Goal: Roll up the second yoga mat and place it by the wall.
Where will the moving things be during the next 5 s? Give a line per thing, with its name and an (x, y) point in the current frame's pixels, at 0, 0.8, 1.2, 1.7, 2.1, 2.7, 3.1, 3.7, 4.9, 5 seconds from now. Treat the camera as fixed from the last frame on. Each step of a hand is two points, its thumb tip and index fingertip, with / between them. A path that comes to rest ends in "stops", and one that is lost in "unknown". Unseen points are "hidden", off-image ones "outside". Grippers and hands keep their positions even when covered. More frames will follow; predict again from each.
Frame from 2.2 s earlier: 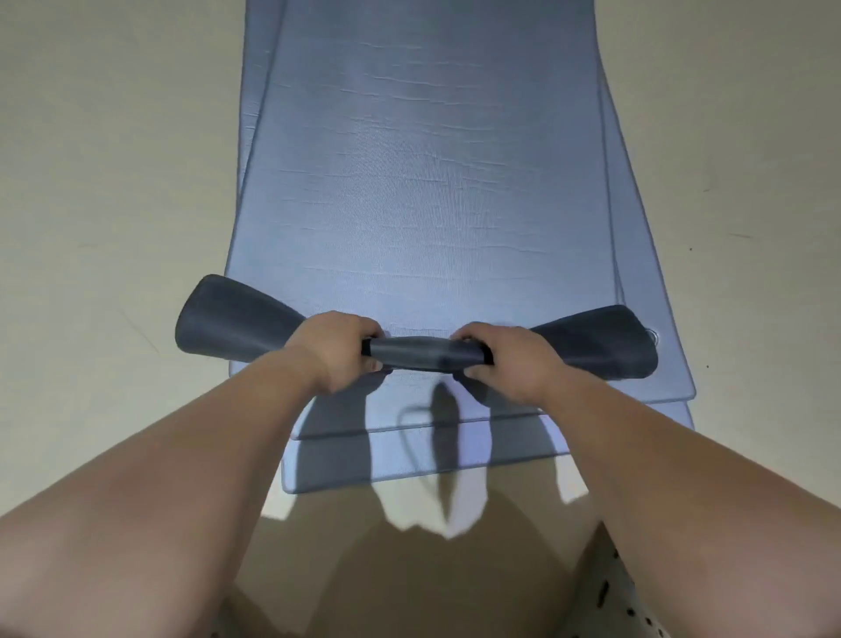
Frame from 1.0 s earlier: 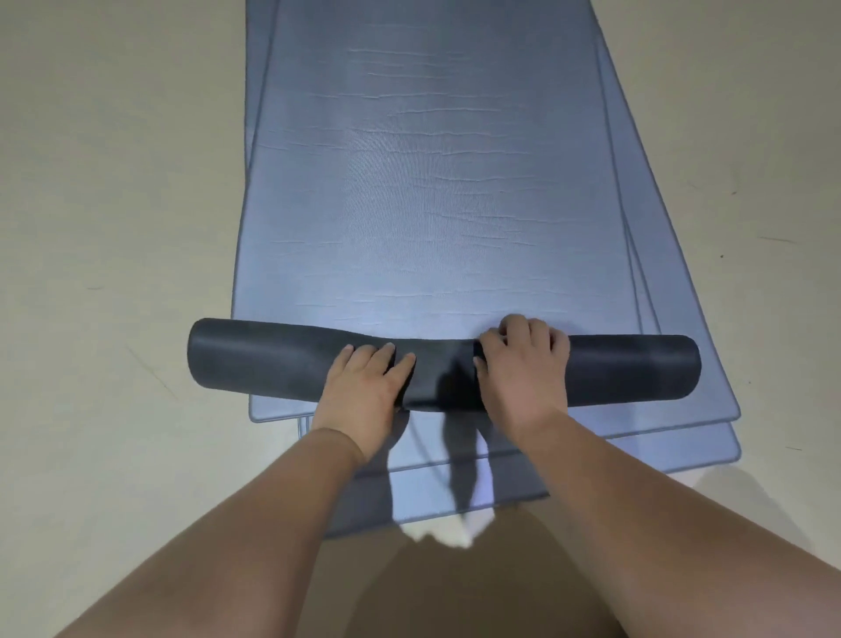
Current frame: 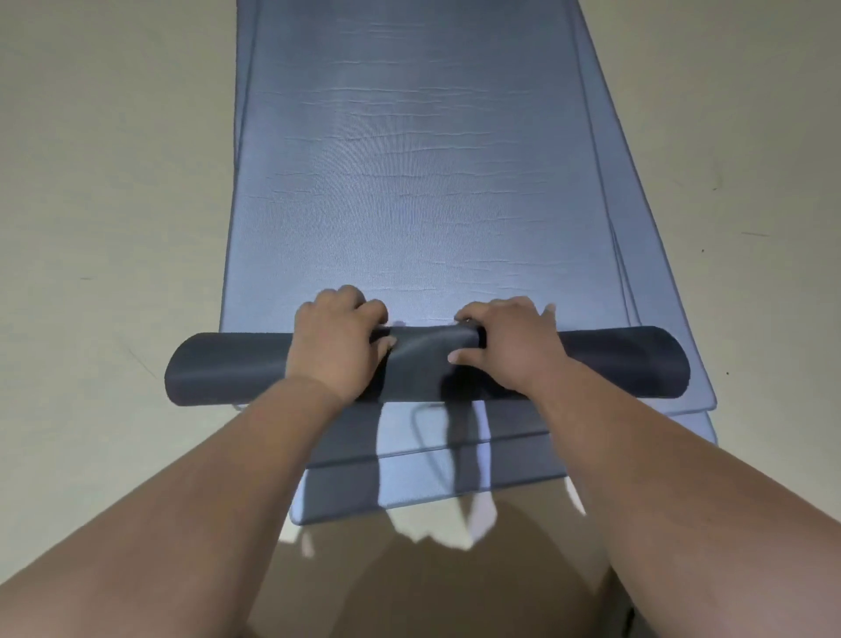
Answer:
gray yoga mat with black underside: (427, 316) (427, 293) (421, 331) (427, 294) (426, 269) (430, 234) (418, 275) (408, 280) (405, 196) (403, 205)
left hand: (385, 338)/(378, 324) (398, 359)/(404, 296) (410, 429)/(389, 338) (437, 372)/(404, 255) (420, 368)/(396, 262) (399, 284)/(407, 214) (387, 374)/(402, 333) (399, 384)/(378, 311) (369, 244)/(380, 169) (362, 250)/(380, 186)
right hand: (447, 352)/(457, 316) (459, 340)/(453, 284) (453, 372)/(450, 352) (433, 364)/(461, 297) (433, 339)/(462, 227) (486, 276)/(455, 214) (483, 356)/(443, 282) (436, 365)/(449, 248) (467, 242)/(427, 166) (465, 250)/(425, 180)

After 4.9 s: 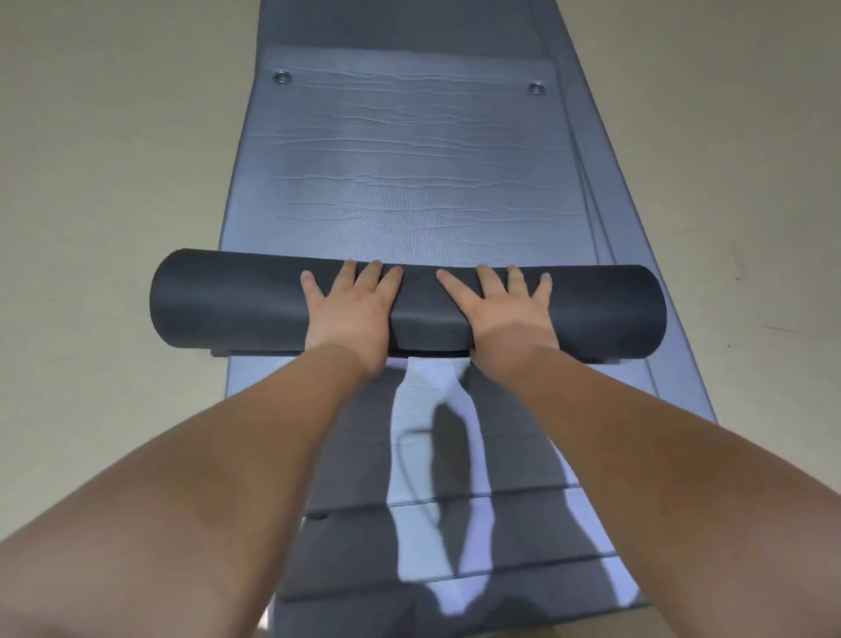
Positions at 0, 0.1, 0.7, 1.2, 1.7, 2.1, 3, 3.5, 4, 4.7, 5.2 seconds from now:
gray yoga mat with black underside: (418, 289) (416, 300) (408, 400) (408, 360) (416, 306) (416, 353) (415, 371) (411, 310) (410, 283) (382, 414) (375, 386)
left hand: (377, 338)/(393, 260) (370, 347)/(393, 279) (381, 470)/(391, 374) (421, 459)/(380, 322) (397, 385)/(394, 279) (366, 399)/(395, 324) (423, 461)/(384, 343) (421, 424)/(388, 296) (391, 337)/(391, 229) (345, 488)/(366, 379) (382, 480)/(347, 366)
right hand: (483, 338)/(444, 261) (482, 348)/(441, 276) (439, 532)/(469, 407) (426, 457)/(466, 337) (469, 375)/(457, 263) (470, 423)/(449, 322) (426, 440)/(462, 321) (424, 381)/(463, 267) (467, 331)/(443, 237) (421, 492)/(413, 356) (383, 404)/(416, 311)

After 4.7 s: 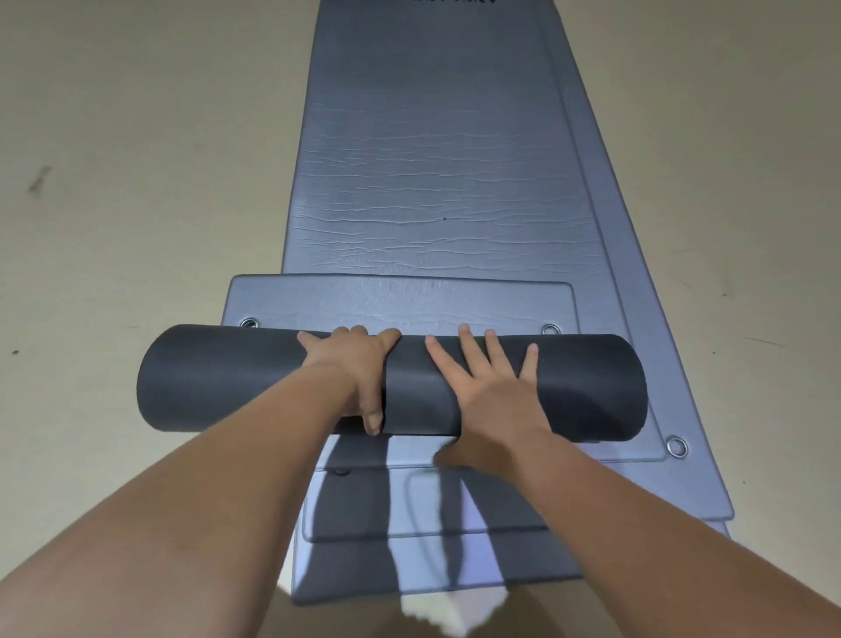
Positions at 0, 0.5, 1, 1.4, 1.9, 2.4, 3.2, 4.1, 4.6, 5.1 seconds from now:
gray yoga mat with black underside: (405, 378) (401, 354) (405, 305) (406, 284) (401, 315) (388, 348) (388, 362) hidden hidden hidden
left hand: (371, 434)/(391, 352) (400, 435)/(378, 337) (403, 392)/(382, 270) (393, 341)/(385, 235) (347, 346)/(400, 266) (338, 357)/(358, 292) (390, 358)/(343, 328) unknown
right hand: (433, 445)/(434, 329) (408, 366)/(437, 296) (416, 367)/(441, 251) (442, 347)/(410, 233) (417, 371)/(416, 266) (379, 382)/(414, 291) (375, 378)/(413, 299) unknown

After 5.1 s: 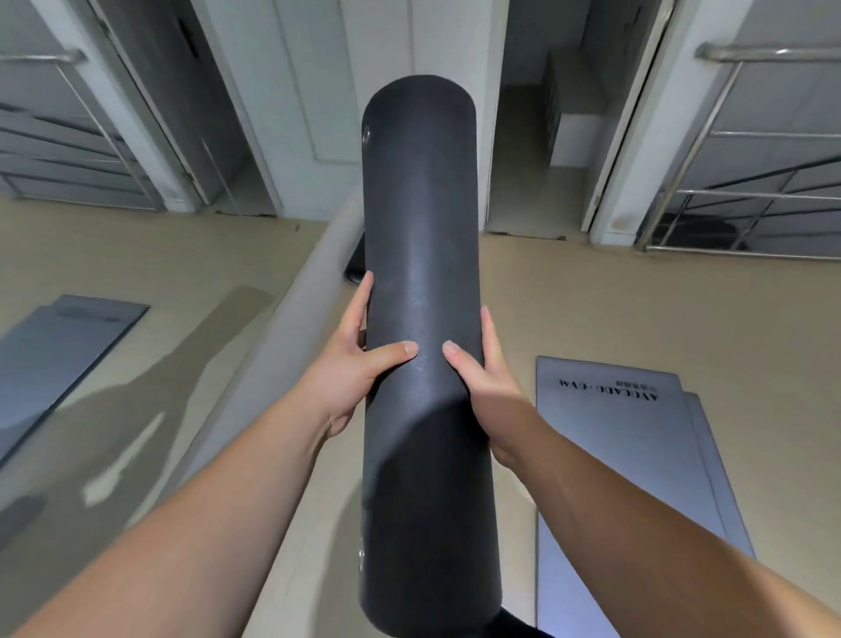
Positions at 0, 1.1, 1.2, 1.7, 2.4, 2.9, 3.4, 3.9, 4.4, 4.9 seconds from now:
gray yoga mat with black underside: (427, 349) (389, 149) (393, 142) (397, 164) (406, 251) (405, 266) (407, 264) (399, 261) stops
left hand: (419, 349)/(376, 274) (376, 109)/(361, 91) (379, 101)/(364, 85) (383, 126)/(375, 113) (400, 225)/(395, 218) (398, 247)/(394, 244) (402, 245)/(393, 239) (390, 246)/(391, 236) (394, 250)/(393, 239) (395, 188)/(393, 190)
right hand: (442, 344)/(476, 301) (385, 106)/(401, 102) (390, 101)/(406, 96) (392, 125)/(405, 122) (406, 220)/(418, 221) (402, 244)/(416, 243) (400, 244)/(416, 245) (390, 244)/(401, 236) (394, 243)/(398, 235) (413, 177)/(422, 175)

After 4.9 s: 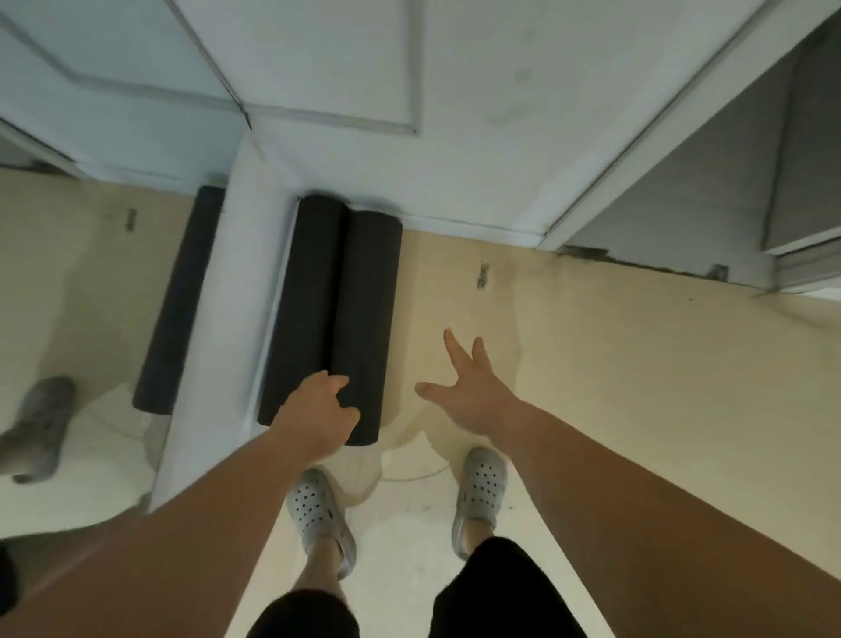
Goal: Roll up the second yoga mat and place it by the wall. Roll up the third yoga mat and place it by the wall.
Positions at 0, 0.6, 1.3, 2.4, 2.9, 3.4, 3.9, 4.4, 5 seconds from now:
left hand: (352, 408)/(342, 371) outside/(507, 621) unknown
right hand: (419, 378)/(449, 322) outside unknown

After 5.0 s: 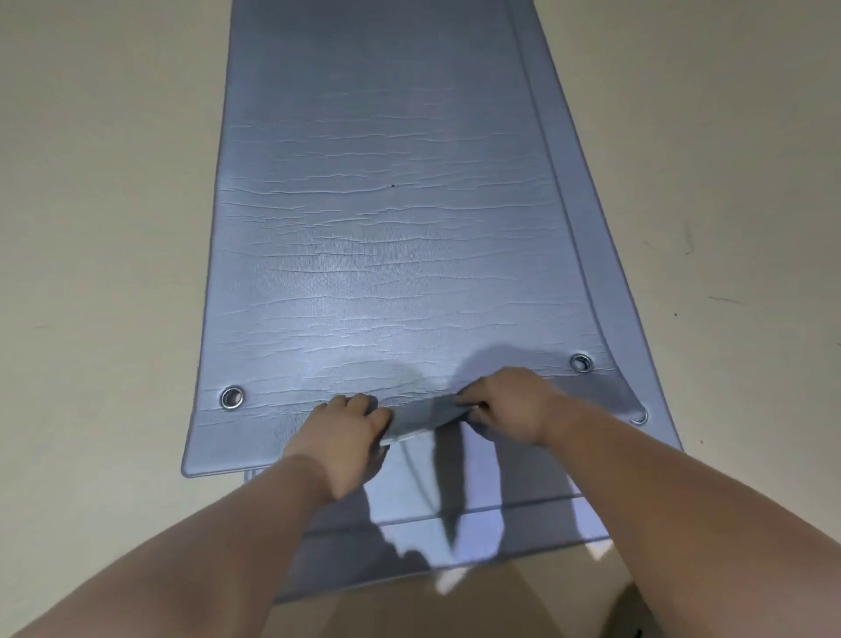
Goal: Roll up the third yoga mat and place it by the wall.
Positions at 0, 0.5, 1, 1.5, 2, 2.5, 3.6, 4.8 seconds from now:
gray yoga mat with black underside: (392, 197) (390, 213) (391, 236) (396, 254) (400, 281) (403, 314) (403, 319) (394, 316)
left hand: (387, 443)/(384, 417) (359, 381)/(361, 387) (372, 403)/(383, 374) (371, 414)/(370, 386) (362, 401)/(372, 390) (351, 365)/(355, 357) (371, 354)/(369, 328) (387, 425)/(362, 339)
right hand: (470, 410)/(463, 405) (463, 374)/(469, 370) (459, 418)/(432, 370) (466, 399)/(431, 368) (444, 403)/(439, 389) (457, 430)/(451, 366) (455, 376)/(433, 343) (436, 339)/(400, 300)

